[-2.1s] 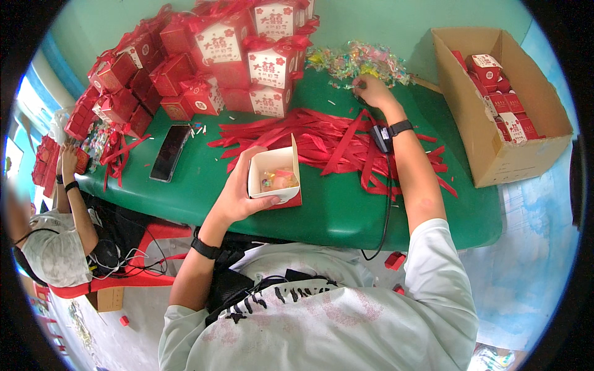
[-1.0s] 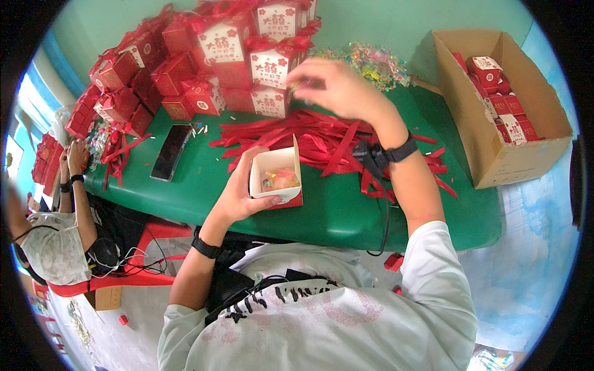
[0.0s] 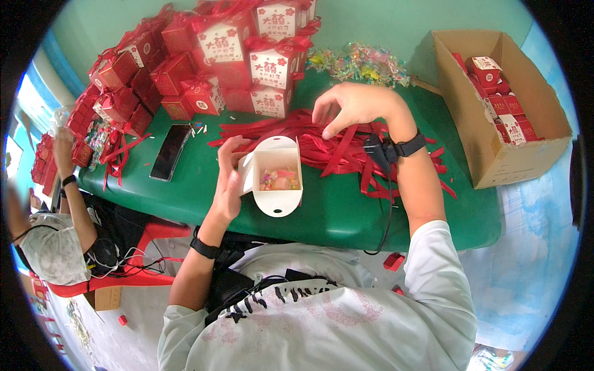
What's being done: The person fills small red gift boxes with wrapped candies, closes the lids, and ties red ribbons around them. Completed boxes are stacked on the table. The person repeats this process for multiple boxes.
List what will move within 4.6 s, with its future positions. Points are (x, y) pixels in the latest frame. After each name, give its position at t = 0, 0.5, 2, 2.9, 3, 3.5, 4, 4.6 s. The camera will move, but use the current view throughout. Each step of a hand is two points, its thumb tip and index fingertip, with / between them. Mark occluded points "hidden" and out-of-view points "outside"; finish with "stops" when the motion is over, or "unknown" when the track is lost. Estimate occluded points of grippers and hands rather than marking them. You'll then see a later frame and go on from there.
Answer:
red satin ribbon: hidden hidden (322, 146) (315, 169) (317, 170) (315, 170) (308, 160) (295, 144)
left hand: (243, 174)/(240, 138) (247, 202)/(225, 145) (272, 199)/(272, 163) (289, 190)/(291, 149) (291, 186)/(291, 146) (284, 163)/(294, 149) (272, 155)/(273, 146) (238, 146)/(234, 134)
right hand: (323, 135)/(318, 123) (290, 166)/(297, 140) (326, 147)/(317, 140) (308, 169)/(311, 169) (309, 173)/(312, 174) (306, 171)/(307, 174) (312, 170)/(318, 173) (361, 122)/(363, 118)

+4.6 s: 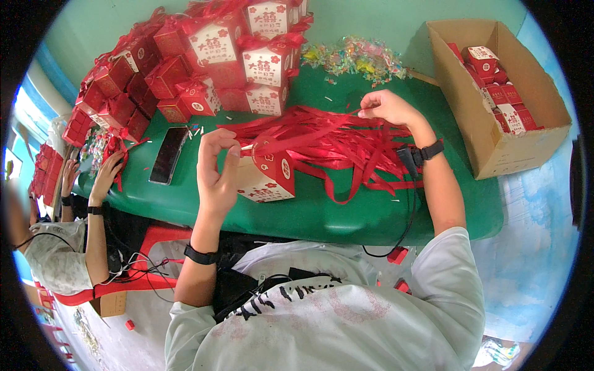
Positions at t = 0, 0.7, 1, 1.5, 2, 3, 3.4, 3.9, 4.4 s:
red satin ribbon: (292, 142) (283, 146) (266, 142) (232, 143) (254, 146) (247, 160) (248, 156) (237, 170) (255, 158)
left hand: (235, 147)/(230, 134) (238, 147)/(234, 134) (234, 147)/(231, 135) (194, 152)/(182, 133) (241, 157)/(240, 132) (225, 162)/(235, 156) (233, 163)/(230, 144) (188, 198)/(186, 179) (181, 196)/(181, 181)
right hand: (358, 116)/(360, 112) (357, 101)/(351, 92) (254, 155)/(249, 132) (254, 174)/(247, 151) (248, 149)/(259, 153) (244, 149)/(262, 157) (244, 148)/(260, 153) (248, 157)/(258, 155) (263, 123)/(259, 119)

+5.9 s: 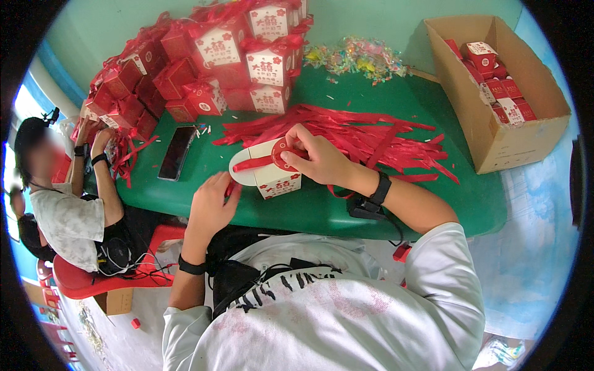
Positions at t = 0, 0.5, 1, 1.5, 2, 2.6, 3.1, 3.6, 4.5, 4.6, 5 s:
red and white gift box: (276, 169) (276, 169) (274, 169) (275, 169) (276, 169) (289, 156) (281, 150) stops
red satin ribbon: (258, 162) (272, 159) (271, 159) (275, 154) (275, 154) (269, 138) (267, 134) (260, 126) (273, 137) stops
left hand: (237, 188)/(232, 183) (249, 164)/(248, 155) (248, 177)/(245, 174) (240, 183)/(245, 190) (242, 176)/(249, 185) (250, 170)/(255, 177) (248, 146)/(248, 158) (253, 134)/(250, 133) (262, 136)/(255, 133) (265, 137)/(255, 133) (261, 143)/(250, 142)
right hand: (283, 158)/(288, 143) (283, 155)/(288, 143) (282, 155)/(288, 145) (303, 128)/(298, 137) (308, 165)/(317, 178) (305, 171)/(322, 174) (300, 174)/(314, 183) (285, 149)/(309, 147) (283, 141)/(287, 130) (284, 141)/(288, 130) (285, 136)/(292, 132)

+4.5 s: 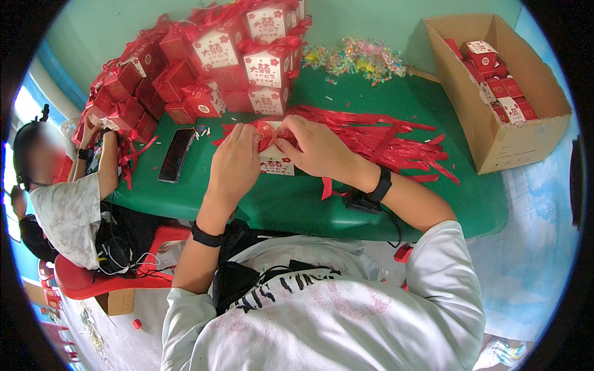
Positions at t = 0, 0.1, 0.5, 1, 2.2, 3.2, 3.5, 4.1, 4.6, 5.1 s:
red and white gift box: (275, 150) (276, 151) (274, 152) (274, 171) (275, 174) (274, 175) (278, 179) (277, 180) (275, 180) (270, 173)
red satin ribbon: (271, 138) (273, 139) (271, 140) (269, 156) stops
left hand: (260, 138)/(253, 134) (263, 138)/(253, 134) (259, 145)/(249, 144) (253, 153)/(249, 156) (263, 158)/(263, 154) (260, 164)/(261, 153) (259, 163)/(260, 154) (262, 164)/(264, 161) (262, 160)/(261, 158) (240, 168)/(239, 166)
right hand: (281, 142)/(285, 131) (282, 142)/(286, 132) (283, 137)/(290, 133) (276, 155)/(286, 152) (278, 162)/(282, 158) (277, 160)/(279, 149) (274, 164)/(274, 153) (275, 166)/(275, 155) (280, 162)/(279, 156) (297, 153)/(301, 146)

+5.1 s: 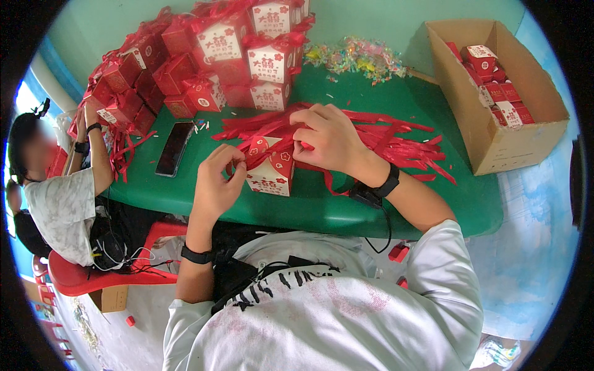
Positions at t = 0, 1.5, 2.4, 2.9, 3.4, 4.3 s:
red satin ribbon: (270, 152) (273, 153) (269, 158) (265, 160) (266, 159) (265, 168)
left hand: (241, 162)/(239, 160) (245, 163)/(247, 170) (239, 173)/(239, 174) (233, 181)/(230, 178) (234, 181)/(232, 179) (222, 181)/(223, 169)
right hand: (298, 149)/(303, 141) (302, 145)/(304, 134) (295, 149)/(299, 138) (297, 147)/(299, 138) (297, 146)/(299, 137) (297, 177)/(278, 132)

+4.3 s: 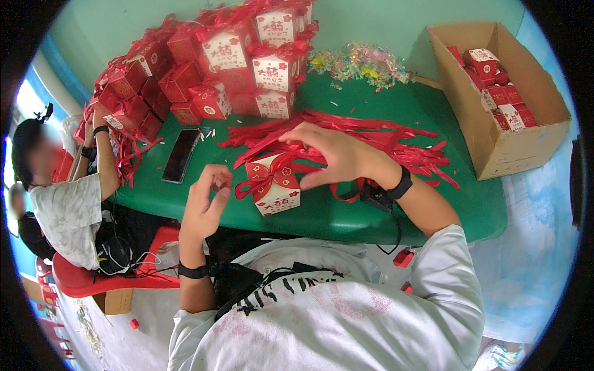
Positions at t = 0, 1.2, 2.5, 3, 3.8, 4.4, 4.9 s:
red and white gift box: (274, 185) (295, 29) hidden hidden hidden hidden hidden
red satin ribbon: (270, 176) (290, 4) hidden hidden hidden hidden hidden
left hand: (228, 189)/(229, 177) (223, 183)/(223, 181) (215, 186)/(216, 184) (226, 182)/(227, 180) (217, 187)/(218, 186) stops
right hand: (302, 185)/(283, 140) (277, 40)/(298, 9) (457, 62)/(457, 67) (474, 75)/(475, 76) (460, 68)/(464, 69) (463, 62)/(462, 61) (454, 62)/(453, 65)

